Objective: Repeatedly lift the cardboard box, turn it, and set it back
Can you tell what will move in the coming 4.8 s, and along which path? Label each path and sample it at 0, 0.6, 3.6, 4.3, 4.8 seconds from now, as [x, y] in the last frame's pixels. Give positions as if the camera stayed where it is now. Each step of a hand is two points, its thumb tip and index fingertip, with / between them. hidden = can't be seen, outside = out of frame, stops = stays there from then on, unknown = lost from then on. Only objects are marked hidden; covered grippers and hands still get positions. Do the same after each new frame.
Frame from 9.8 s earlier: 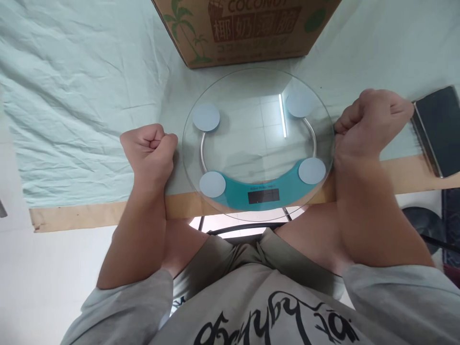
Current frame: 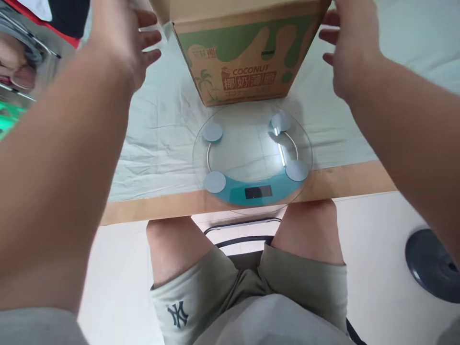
brown cardboard box with green coconut print: [243, 48] [243, 48] [243, 48] [253, 57] [287, 104]
left hand: outside/[146, 7] [184, 159]/[164, 179] [149, 62]/[167, 57] unknown
right hand: outside/[320, 8] [333, 143]/[345, 159] [331, 67]/[319, 63] [312, 75]/[310, 25] [344, 184]/[340, 138]

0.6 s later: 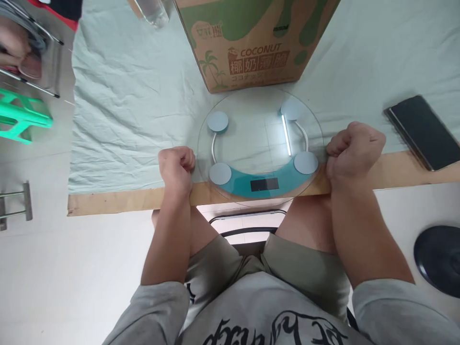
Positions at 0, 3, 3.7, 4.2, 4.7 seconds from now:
brown cardboard box with green coconut print: [255, 40] [255, 40] [263, 29] [306, 89] [287, 94]
left hand: [188, 147]/[168, 167] [146, 37]/[166, 31] unknown
right hand: [349, 131]/[361, 148] [354, 39]/[341, 34] [333, 47]/outside [359, 175]/[360, 124] [339, 167]/[336, 128]

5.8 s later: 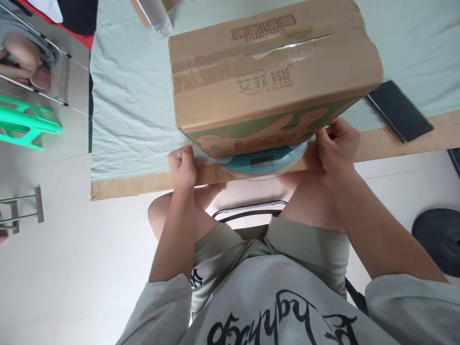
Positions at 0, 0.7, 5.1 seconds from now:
brown cardboard box with green coconut print: [272, 84] [272, 84] [244, 20]
left hand: [190, 140]/[182, 166] [192, 139]/[185, 166] outside/[184, 17]
right hand: [314, 126]/[316, 129] [313, 126]/[317, 133] outside

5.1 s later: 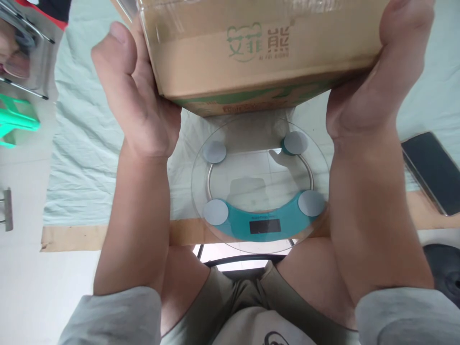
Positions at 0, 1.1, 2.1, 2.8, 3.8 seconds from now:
brown cardboard box with green coconut print: [262, 48] [258, 47] [258, 47] [258, 47] [253, 61]
left hand: outside/[171, 39] [29, 70]/[88, 1] [113, 87]/[140, 77] [96, 73]/[154, 53] [20, 33]/outside
right hand: outside [353, 51]/[358, 26] [387, 68]/[344, 74] [387, 37]/[347, 20] [329, 62]/outside

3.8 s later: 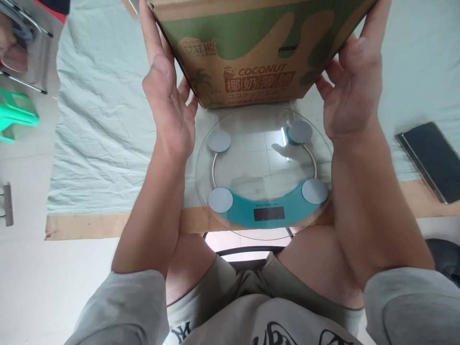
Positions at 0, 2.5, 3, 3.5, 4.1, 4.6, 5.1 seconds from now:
brown cardboard box with green coconut print: [259, 46] [296, 131] [296, 131] [296, 131] [295, 134] [321, 78] [270, 11]
left hand: [32, 3]/outside [192, 160]/[189, 164] [159, 156]/[175, 163] unknown
right hand: [336, 41]/outside [342, 138]/[335, 150] unknown

